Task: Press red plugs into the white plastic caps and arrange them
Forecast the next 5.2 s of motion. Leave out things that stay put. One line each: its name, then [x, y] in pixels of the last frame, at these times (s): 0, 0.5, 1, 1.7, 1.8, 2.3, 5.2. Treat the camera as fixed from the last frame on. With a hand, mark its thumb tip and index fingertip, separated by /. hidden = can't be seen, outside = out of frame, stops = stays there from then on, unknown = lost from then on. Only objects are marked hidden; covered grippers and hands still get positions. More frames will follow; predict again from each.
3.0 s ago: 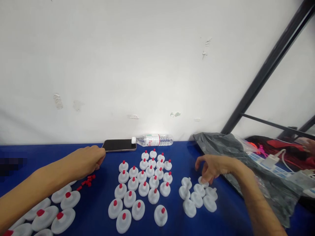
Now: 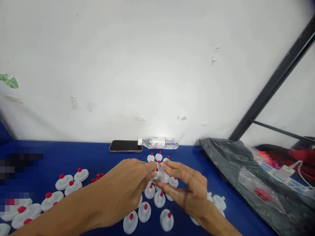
white plastic cap: [163, 174] [161, 179] [159, 177] [161, 173] [162, 174] [162, 172] [122, 165]
red plug: hidden hidden hidden hidden hidden [152, 173] [122, 160]
right hand: [157, 184]/[163, 168] [156, 188]/[162, 169] [159, 184]/[157, 174] [157, 180]/[162, 166] [157, 181]/[161, 167] [158, 176]/[160, 164] [177, 148]/[174, 151]

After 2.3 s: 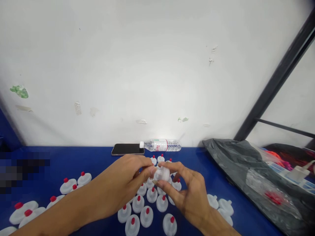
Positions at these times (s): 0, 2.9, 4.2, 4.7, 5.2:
white plastic cap: [162, 174] [124, 168] [126, 170] stops
red plug: [152, 176] [123, 163] stops
white plastic cap: hidden hidden [199, 188] [182, 182] [162, 176]
left hand: [157, 166]/[149, 183] [120, 165]/[123, 166] [100, 172]/[107, 174] [97, 177]/[104, 177] [134, 169]/[138, 171]
right hand: [158, 179]/[160, 166] [177, 149]/[175, 153] [195, 185]/[190, 184] unknown

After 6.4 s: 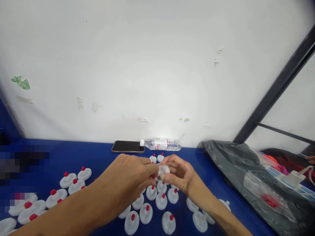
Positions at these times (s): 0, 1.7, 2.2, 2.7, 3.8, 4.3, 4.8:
white plastic cap: [126, 167] [126, 167] [126, 167] [126, 167] [127, 169] [125, 172] [124, 175]
white plastic cap: [164, 172] [116, 155] hidden hidden [119, 168] stops
left hand: [152, 179]/[152, 181] [108, 146]/[107, 155] unknown
right hand: [160, 178]/[162, 168] [179, 156]/[174, 152] [180, 153]/[177, 153] [178, 156]/[177, 162] [175, 157]/[175, 164] [174, 159]/[175, 165] [175, 159]/[177, 168]

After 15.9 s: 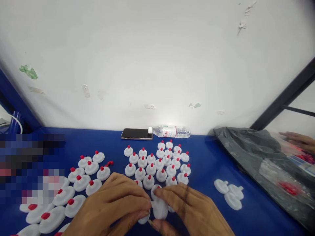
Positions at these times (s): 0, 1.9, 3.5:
white plastic cap: [159, 207] [171, 205] [204, 184]
left hand: [148, 207]/[154, 212] [130, 187]/[142, 185] [127, 175]/[137, 172]
right hand: [155, 223]/[153, 193] [169, 206]/[161, 198] [213, 181]/[214, 192]

